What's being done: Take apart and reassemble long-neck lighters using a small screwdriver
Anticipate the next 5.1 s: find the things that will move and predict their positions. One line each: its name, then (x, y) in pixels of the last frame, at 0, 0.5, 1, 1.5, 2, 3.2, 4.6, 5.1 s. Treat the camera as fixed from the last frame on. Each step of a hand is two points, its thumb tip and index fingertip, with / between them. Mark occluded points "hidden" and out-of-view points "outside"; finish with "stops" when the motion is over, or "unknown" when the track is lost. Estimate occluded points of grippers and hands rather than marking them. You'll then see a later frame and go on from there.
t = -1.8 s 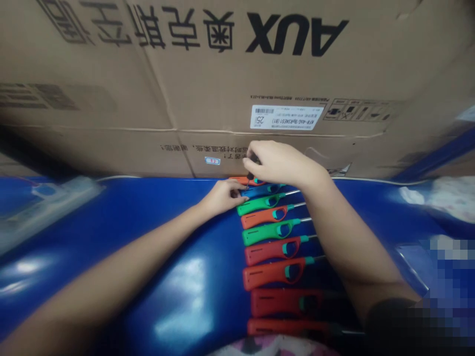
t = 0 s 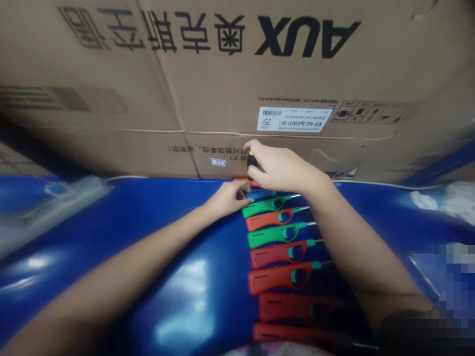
right hand: (251, 166)/(247, 155) (253, 162)/(252, 161) (251, 165)/(255, 164) (254, 163)/(256, 163) (252, 165)/(256, 161) (249, 169)/(254, 168) (250, 169)/(255, 166) (250, 168)/(255, 163)

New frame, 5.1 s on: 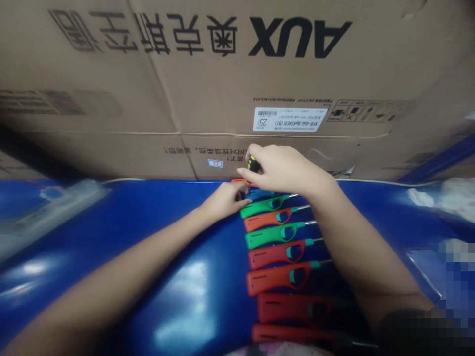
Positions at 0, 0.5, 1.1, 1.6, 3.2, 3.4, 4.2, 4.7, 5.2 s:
small black and yellow screwdriver: (253, 167) (264, 163) (263, 163) (262, 168) (255, 158) (247, 163) (244, 166) stops
left hand: (250, 201)/(249, 198) (248, 196)/(246, 198) (249, 193)/(246, 193) (242, 189)/(235, 195) (223, 184)/(227, 184) (234, 188)/(239, 184) (235, 191)/(236, 186) (236, 192)/(238, 184) (237, 193)/(239, 183)
right hand: (246, 169)/(252, 163) (262, 163)/(267, 166) (259, 164)/(266, 168) (258, 170)/(266, 173) (249, 158)/(254, 159) (239, 163)/(246, 163) (237, 167)/(241, 166) (239, 165)/(244, 166) (241, 163)/(245, 165)

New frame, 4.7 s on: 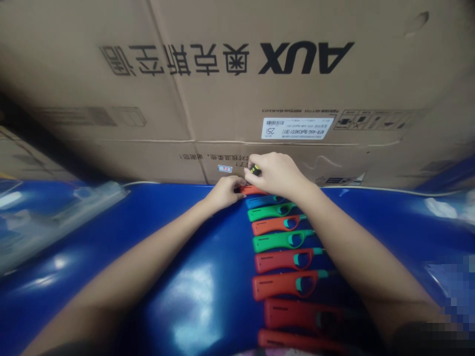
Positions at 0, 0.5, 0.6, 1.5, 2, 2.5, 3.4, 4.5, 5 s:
left hand: (244, 196)/(246, 188) (245, 197)/(247, 188) (245, 198)/(248, 189) (246, 200)/(252, 195) (248, 200)/(253, 195) (247, 198)/(252, 196) stops
right hand: (248, 170)/(252, 171) (250, 169)/(254, 170) (250, 169)/(253, 169) (250, 167)/(255, 170) (248, 169)/(251, 165) (251, 172)/(251, 161) (251, 169)/(254, 161) (251, 170)/(253, 162) (256, 169)/(257, 166)

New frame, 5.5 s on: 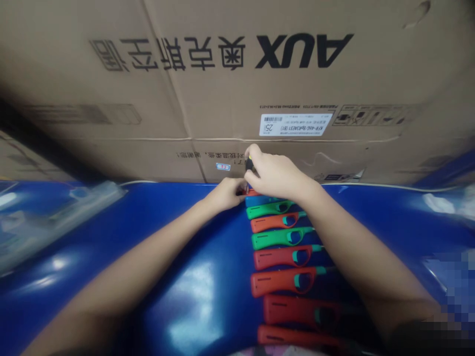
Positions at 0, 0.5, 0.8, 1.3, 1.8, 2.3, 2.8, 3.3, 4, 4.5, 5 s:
small black and yellow screwdriver: (249, 167) (250, 170) (251, 169) (251, 168) (253, 168) (254, 169) (256, 168) (272, 164) (259, 166) stops
right hand: (247, 170)/(249, 160) (249, 171)/(247, 166) (250, 167)/(248, 158) (246, 165)/(251, 161) (251, 167)/(252, 160) (248, 167)/(252, 162) (254, 166)/(255, 165) (268, 158)/(271, 161) (257, 159)/(258, 160) (254, 163)/(255, 164) (254, 164)/(256, 165)

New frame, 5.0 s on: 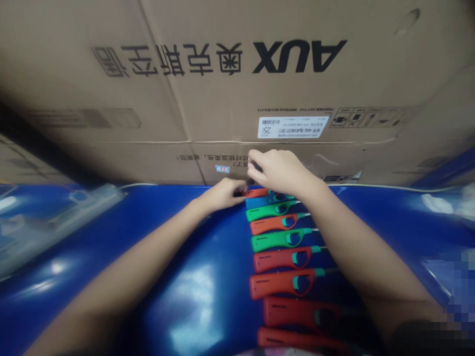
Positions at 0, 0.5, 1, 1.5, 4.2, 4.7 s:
small black and yellow screwdriver: (255, 169) (254, 169) (254, 169) (252, 168) (251, 172) (271, 168)
right hand: (253, 166)/(254, 167) (252, 166)/(253, 166) (252, 165)/(254, 165) (249, 167)/(250, 165) (248, 174)/(248, 162) (267, 166)/(271, 168)

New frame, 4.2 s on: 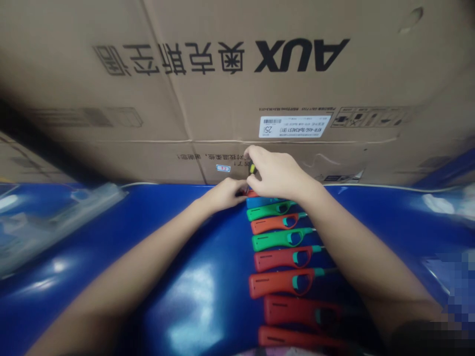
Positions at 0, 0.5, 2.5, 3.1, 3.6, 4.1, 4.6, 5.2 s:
small black and yellow screwdriver: (252, 171) (273, 167) hidden (368, 223) stops
orange long-neck lighter: (305, 340) (305, 340) (305, 340) (305, 340) (305, 340) (294, 351) outside outside
red long-neck lighter: (307, 312) (307, 312) (307, 312) (307, 312) (307, 312) (307, 312) (307, 312) (303, 340)
left hand: (247, 198)/(249, 196) (245, 194)/(247, 195) (212, 208)/(211, 205) outside/(320, 285) (295, 337)/(297, 268) outside outside outside/(299, 335)
right hand: (249, 173)/(249, 161) (269, 165)/(272, 167) unknown

